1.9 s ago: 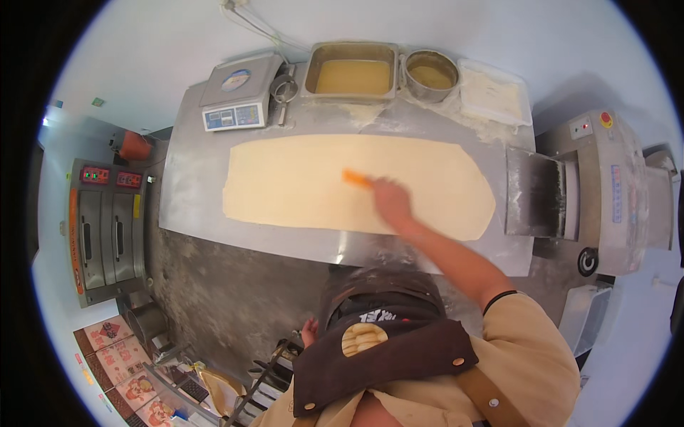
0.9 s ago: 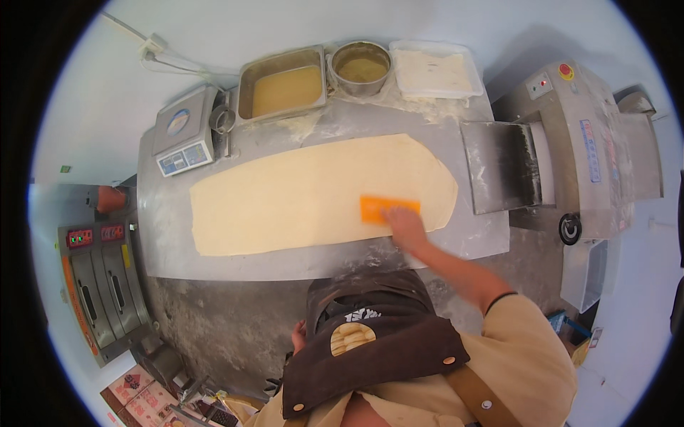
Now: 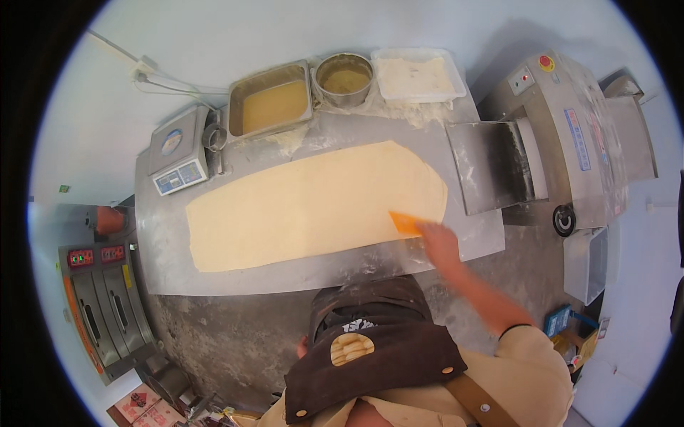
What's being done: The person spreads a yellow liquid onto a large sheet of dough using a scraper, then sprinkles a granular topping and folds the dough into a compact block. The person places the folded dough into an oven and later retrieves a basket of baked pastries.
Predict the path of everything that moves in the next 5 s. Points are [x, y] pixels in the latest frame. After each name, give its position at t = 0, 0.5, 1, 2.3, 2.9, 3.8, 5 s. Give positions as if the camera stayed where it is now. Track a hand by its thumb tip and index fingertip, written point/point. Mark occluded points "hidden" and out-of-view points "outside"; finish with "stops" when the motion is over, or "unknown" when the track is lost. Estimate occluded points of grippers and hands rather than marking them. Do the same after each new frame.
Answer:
orange plastic dough scraper: [411, 224] [398, 155] [429, 234] [287, 151] [256, 169] [401, 144] [448, 206]
left hand: [299, 331]/[306, 327] [301, 336]/[308, 333] [293, 325]/[298, 324] [241, 149]/[269, 138] [255, 296]/[260, 293] [277, 323]/[280, 323] [283, 314]/[283, 314]
right hand: [425, 234]/[418, 223] [416, 163]/[405, 156] [436, 243]/[436, 233] [299, 154]/[289, 147] [267, 163]/[262, 163] [420, 142]/[410, 141] [449, 223]/[453, 218]

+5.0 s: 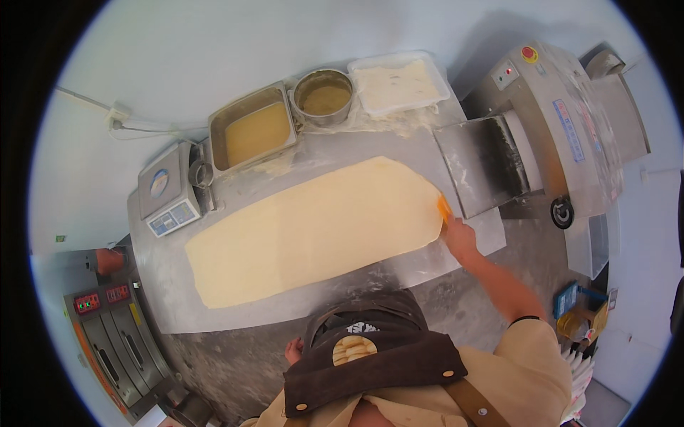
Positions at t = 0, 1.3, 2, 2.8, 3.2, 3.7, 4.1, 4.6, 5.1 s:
orange plastic dough scraper: [445, 210] [418, 187] [436, 203] [434, 222] [438, 235] [265, 141] [262, 181] [381, 159] [296, 196]
left hand: [298, 338]/[298, 337] [309, 340]/[306, 334] [303, 334]/[303, 330] [304, 338]/[304, 331] [298, 336]/[296, 333] [284, 334]/[287, 331] [288, 350]/[290, 349] [245, 228]/[255, 222] [225, 165]/[251, 165]
right hand: [448, 228]/[451, 221] [438, 193]/[428, 185] [439, 224]/[442, 205] [433, 239]/[439, 225] [436, 252]/[439, 237] [272, 154]/[258, 139] [271, 189]/[254, 178] [385, 171]/[383, 162] [308, 205]/[298, 191]

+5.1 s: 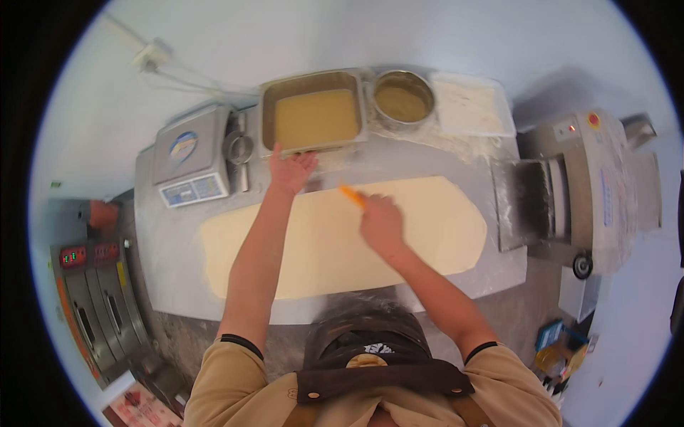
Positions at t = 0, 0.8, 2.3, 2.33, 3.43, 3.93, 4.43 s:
orange plastic dough scraper: [356, 197] [300, 140] [294, 172] stops
round metal bowl of seasoning: [403, 99] [403, 99] [414, 102] [415, 102] [423, 228] [399, 292] [301, 317]
left hand: [278, 141]/[303, 147] [290, 282]/[298, 275] [285, 192]/[267, 187] [285, 190]/[267, 186] [395, 248]/[377, 219] [374, 297]/[355, 270] [288, 326]/[282, 303]
right hand: [370, 212]/[362, 193] [289, 162]/[284, 136] [409, 114]/[414, 102] [410, 115]/[416, 103] [414, 253]/[412, 227] [369, 284]/[369, 259] [308, 318]/[310, 307]

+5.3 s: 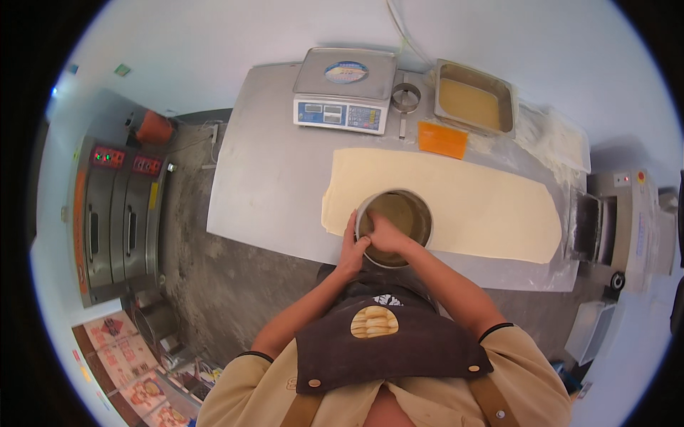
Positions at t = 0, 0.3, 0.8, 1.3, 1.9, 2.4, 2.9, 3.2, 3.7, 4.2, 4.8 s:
round metal bowl of seasoning: [393, 227] [377, 220] [354, 221] [358, 206] [372, 202] [353, 207] [314, 205] [278, 217] [264, 220] [275, 226] [314, 236]
left hand: [367, 240]/[356, 210] [349, 230]/[346, 201] [327, 226]/[326, 196] [331, 202]/[339, 193] [347, 197]/[359, 203] [322, 211]/[332, 206] [283, 214]/[297, 211] [250, 227]/[263, 222] [239, 231]/[253, 225] [248, 237]/[262, 231] [292, 255]/[304, 244]
right hand: [362, 233]/[364, 214] [356, 238]/[362, 235] [322, 226]/[328, 211] [346, 222]/[361, 213] [372, 214]/[373, 215] [358, 213]/[355, 210] [400, 177]/[393, 168] [464, 187]/[464, 182] [389, 170]/[391, 164] [445, 170]/[444, 165] [481, 176]/[481, 174]

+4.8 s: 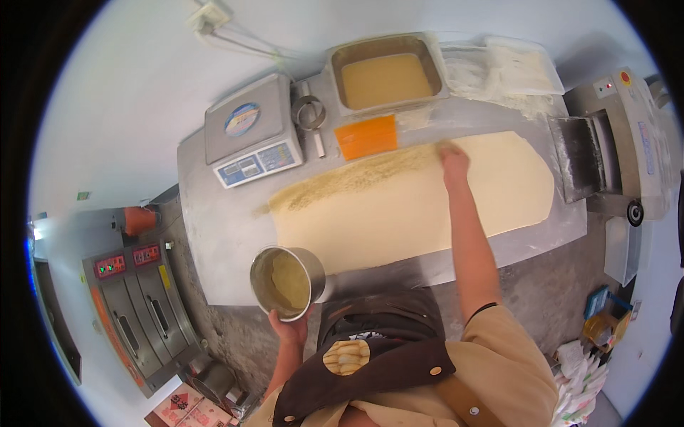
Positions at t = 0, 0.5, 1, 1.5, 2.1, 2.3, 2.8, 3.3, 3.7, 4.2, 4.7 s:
round metal bowl of seasoning: [286, 282] [307, 277] [305, 274] [269, 286] [256, 288] [260, 287] [262, 285] [302, 253] [364, 244] [368, 238] [326, 256]
left hand: [271, 308]/[282, 291] [289, 302]/[300, 284] [286, 302]/[299, 284] [256, 310]/[264, 295] [241, 309]/[253, 296] [245, 307]/[257, 295] [246, 305]/[259, 294] [279, 277]/[285, 263] [338, 267]/[345, 249] [344, 261]/[356, 250] [306, 278]/[318, 266]
right hand: [442, 148]/[442, 145] [517, 142]/[519, 138] [505, 161]/[503, 154] [421, 179]/[422, 171] [333, 201]/[332, 198] [325, 195]/[327, 193] [355, 196]/[355, 189] [327, 250]/[324, 240] [358, 270]/[354, 258] [376, 242]/[369, 229] [439, 171]/[437, 165]

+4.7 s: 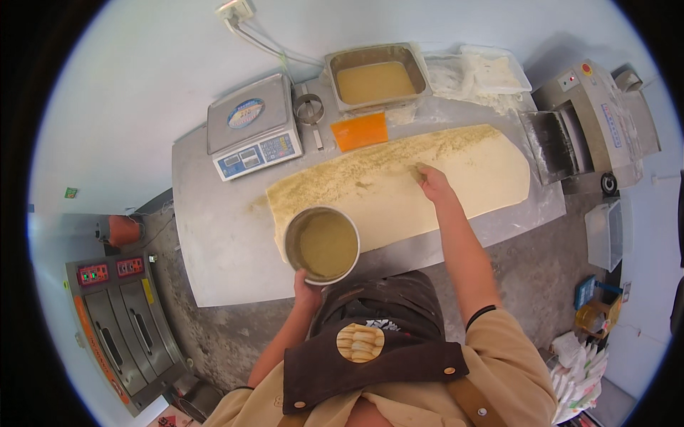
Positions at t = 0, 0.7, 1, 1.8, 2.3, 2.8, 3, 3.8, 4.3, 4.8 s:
round metal bowl of seasoning: [322, 246] [332, 255] [371, 247] [339, 265] [292, 280] [281, 278] [280, 274] [289, 264] [273, 265] [257, 274]
left hand: [303, 268]/[313, 257] [323, 284]/[326, 268] [362, 272]/[365, 256] [330, 295]/[332, 276] [276, 303]/[285, 289] [264, 304]/[274, 292] [262, 298]/[273, 286] [272, 288]/[274, 269] [259, 289]/[269, 277] [243, 298]/[252, 286]
right hand: [423, 164]/[420, 160] [501, 148]/[500, 144] [498, 144]/[497, 143] [470, 168]/[469, 164] [375, 195]/[374, 194] [365, 191]/[365, 190] [366, 190]/[366, 187] [287, 283]/[286, 277] [330, 226]/[332, 216] [360, 218]/[361, 210]

